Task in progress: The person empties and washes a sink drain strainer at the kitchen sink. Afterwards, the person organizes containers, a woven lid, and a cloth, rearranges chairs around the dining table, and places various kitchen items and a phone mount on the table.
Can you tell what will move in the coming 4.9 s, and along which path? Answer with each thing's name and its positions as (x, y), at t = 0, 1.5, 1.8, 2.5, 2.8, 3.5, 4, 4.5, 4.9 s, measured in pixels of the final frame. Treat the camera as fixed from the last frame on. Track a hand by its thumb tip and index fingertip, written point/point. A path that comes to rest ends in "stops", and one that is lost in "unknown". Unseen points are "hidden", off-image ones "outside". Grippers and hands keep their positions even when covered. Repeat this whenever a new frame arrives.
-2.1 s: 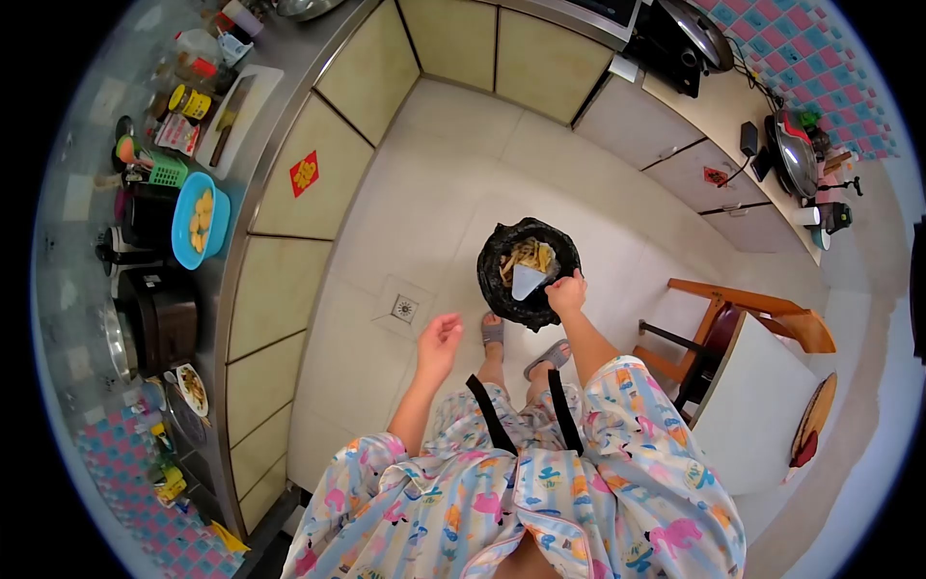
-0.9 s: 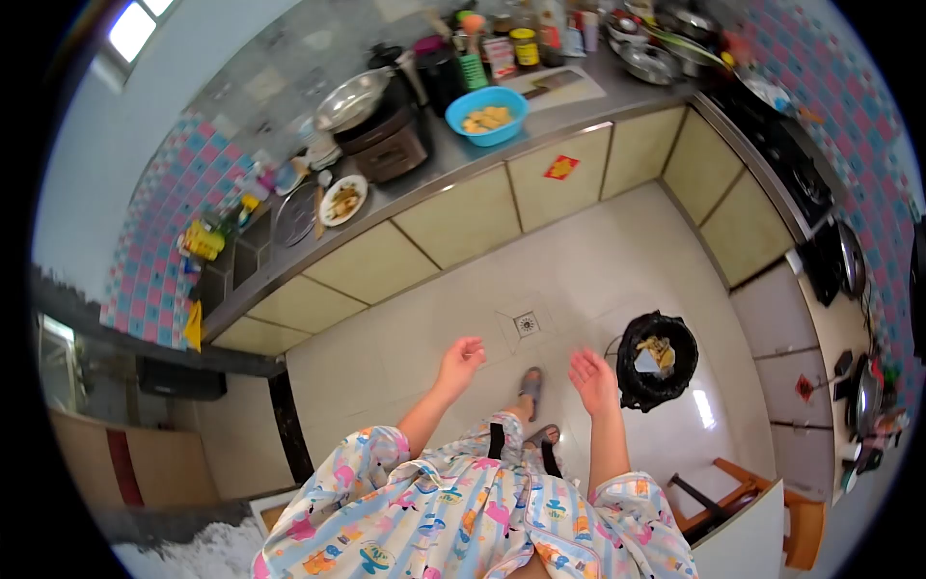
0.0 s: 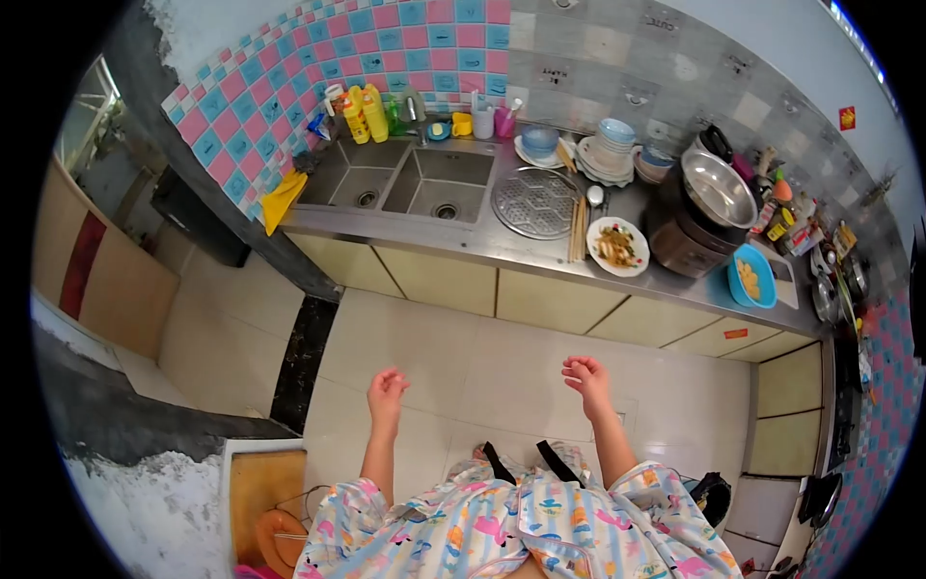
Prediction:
metal sink drain strainer: (446, 211) (444, 190) (444, 179) (582, 260) (687, 415) (788, 502) (783, 515) (784, 518) (790, 522)
left hand: (397, 377)/(396, 371) (443, 216)/(447, 212) (443, 199)/(443, 201) (574, 258)/(575, 262) (674, 412)/(675, 413) (781, 484)/(776, 486) (774, 509)/(773, 503) (775, 511)/(774, 506) (782, 514)/(780, 509)
right hand: (575, 363)/(571, 360) (470, 226)/(482, 212) (471, 225)/(484, 212) (571, 289)/(596, 288) (659, 423)/(672, 426) (772, 514)/(772, 507) (768, 524)/(763, 522) (770, 513)/(772, 513) (777, 518)/(776, 519)

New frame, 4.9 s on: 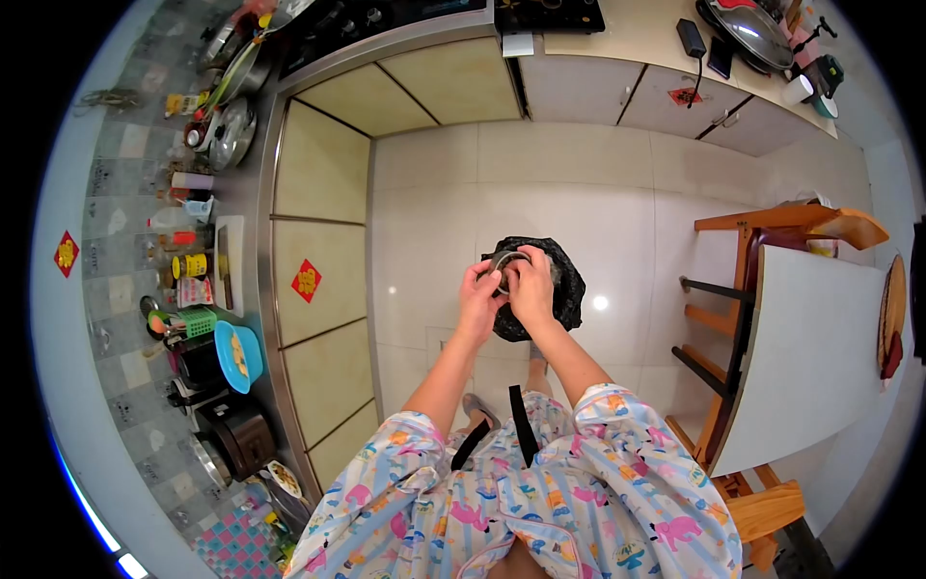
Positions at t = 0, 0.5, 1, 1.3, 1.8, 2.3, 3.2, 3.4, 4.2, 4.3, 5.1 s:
metal sink drain strainer: (508, 271) (494, 269) (480, 284) (470, 295) (456, 318) (426, 352) (327, 559) outside (314, 569) (312, 568) (300, 546)
left hand: (495, 272)/(491, 264) (485, 270)/(478, 263) (474, 286)/(465, 278) (461, 297)/(454, 288) (444, 322)/(441, 314) (409, 360)/(410, 348) (326, 565)/(324, 556) outside (314, 576)/(316, 572) (312, 575)/(314, 571) (292, 545)/(292, 542)
right hand: (511, 270)/(515, 270) (543, 275)/(544, 273) (529, 299)/(535, 291) (555, 276)/(538, 278) (572, 302)/(558, 306) (555, 325)/(528, 331) (313, 551)/(316, 562) (313, 568)/(319, 569) (311, 566)/(310, 561) (310, 564)/(308, 560) (302, 546)/(304, 547)

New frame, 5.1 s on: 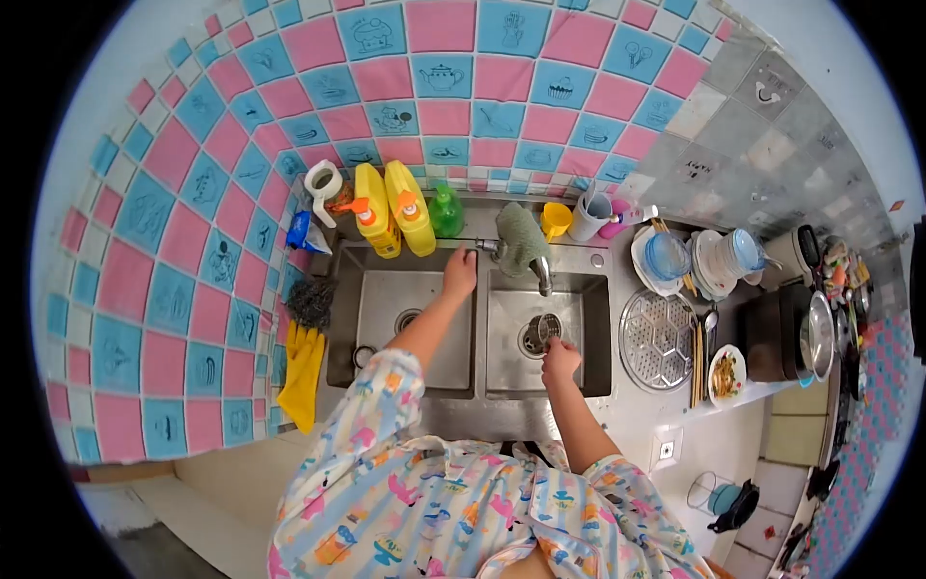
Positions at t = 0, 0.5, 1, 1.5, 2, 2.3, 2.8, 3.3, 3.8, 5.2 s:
metal sink drain strainer: (547, 330) (537, 332) (549, 329) (536, 344) (520, 341) (534, 344) (538, 343) (535, 348) (528, 353) (518, 350)
left hand: (471, 252)/(464, 246) (479, 232)/(482, 239) (521, 305)/(529, 323) (531, 324)/(546, 337) (523, 327)/(533, 331) (535, 332)/(550, 333) (533, 331)/(546, 337) (536, 331)/(548, 341) (529, 338)/(539, 354) (512, 331)/(523, 341)
right hand: (552, 339)/(552, 343) (544, 339)/(546, 343) (557, 333)/(567, 336) (558, 346)/(565, 352) (553, 330)/(546, 331) (580, 340)/(564, 331) (586, 358)/(577, 353) (579, 360)/(571, 356) (557, 348)/(550, 346) (530, 361)/(530, 350)

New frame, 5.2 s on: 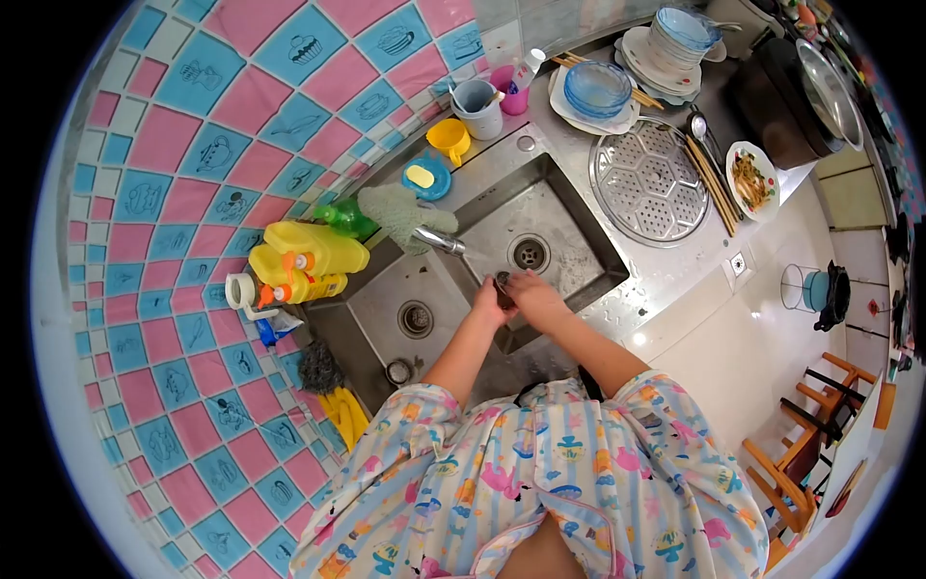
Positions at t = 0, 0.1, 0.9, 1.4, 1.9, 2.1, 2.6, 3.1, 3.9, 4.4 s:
metal sink drain strainer: (505, 288) (514, 281) (529, 254) (530, 252) (530, 252) (530, 252) (530, 252) (530, 252) hidden hidden
left hand: (488, 273)/(507, 275) (500, 265)/(519, 266) (502, 275)/(512, 286) (508, 257)/(519, 262) (406, 232)/(396, 224) (393, 209)/(386, 194) (440, 277)/(428, 272) (546, 341)/(530, 318) (812, 295)/(815, 283) (864, 288)/(864, 284)
right hand: (518, 299)/(511, 286) (531, 286)/(526, 275) (539, 258)/(544, 254) (528, 265)/(520, 266) (508, 251)/(496, 250) (517, 259)/(508, 259) (540, 290)/(546, 285) (603, 321)/(607, 283) (808, 414)/(807, 412) (820, 428)/(819, 428)

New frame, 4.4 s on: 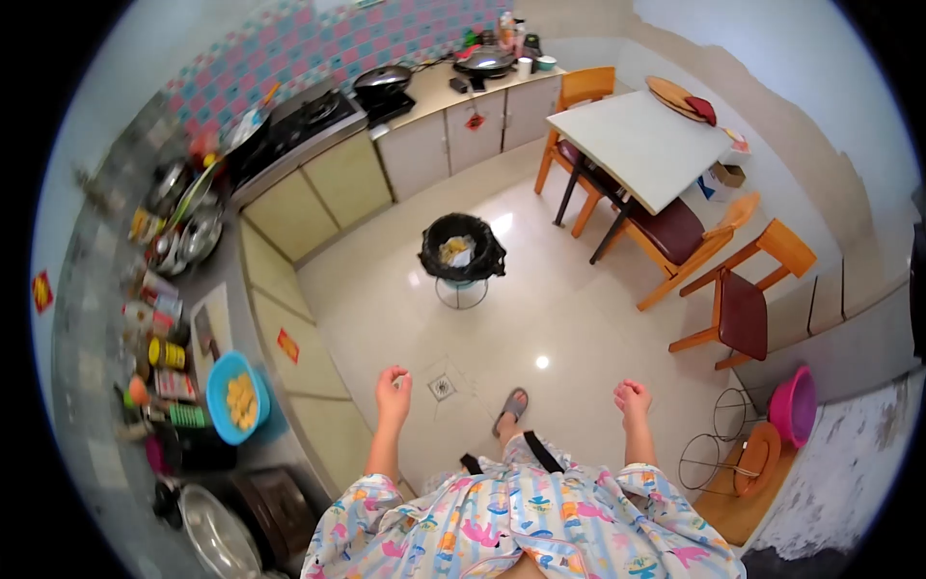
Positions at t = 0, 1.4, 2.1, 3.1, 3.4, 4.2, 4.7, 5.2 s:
wooden chair with dark red seat: (574, 123) (574, 123) (574, 123) (588, 126) (586, 126) (600, 136) stops
left hand: (407, 376)/(402, 371) (553, 116)/(549, 111) (510, 80)/(507, 78) (566, 46)/(568, 48) (598, 55)/(606, 54) (633, 64)/(639, 67) (654, 75)/(662, 78) (654, 75)/(661, 79)
right hand: (623, 386)/(624, 381) (623, 155)/(626, 155) (578, 77)/(581, 76) (580, 62)/(584, 63) (583, 62)/(588, 64) (626, 79)/(632, 86) (634, 84)/(641, 90) (636, 85)/(642, 90)

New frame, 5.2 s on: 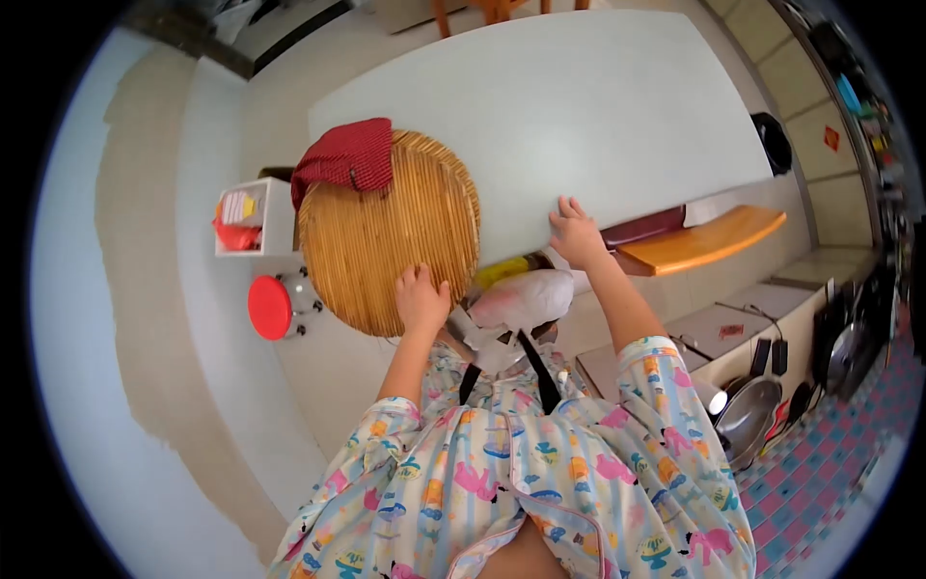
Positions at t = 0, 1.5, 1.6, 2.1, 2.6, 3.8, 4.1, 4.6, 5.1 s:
cardboard box holding bags: (509, 289) (509, 289) (509, 289) (502, 282) (502, 313) (499, 401) (511, 440) stops
knotted white plastic bag: (521, 303) (521, 303) (521, 303) (523, 307) (505, 343) (504, 435) (515, 471) stops
left hand: (443, 283)/(423, 264) (468, 351)/(464, 345) (467, 335)/(462, 331) (464, 306)/(459, 302) (465, 319)/(461, 313) (494, 389)/(495, 384) (504, 426)/(510, 422) (491, 443)/(498, 428) (439, 430)/(449, 417)
right hand: (557, 239)/(554, 212) (494, 396)/(492, 397) (510, 374)/(511, 374) (523, 346)/(524, 346) (492, 383)/(491, 383) (510, 459)/(509, 457) (523, 490)/(522, 486) (519, 503)/(522, 505) (461, 460)/(474, 457)

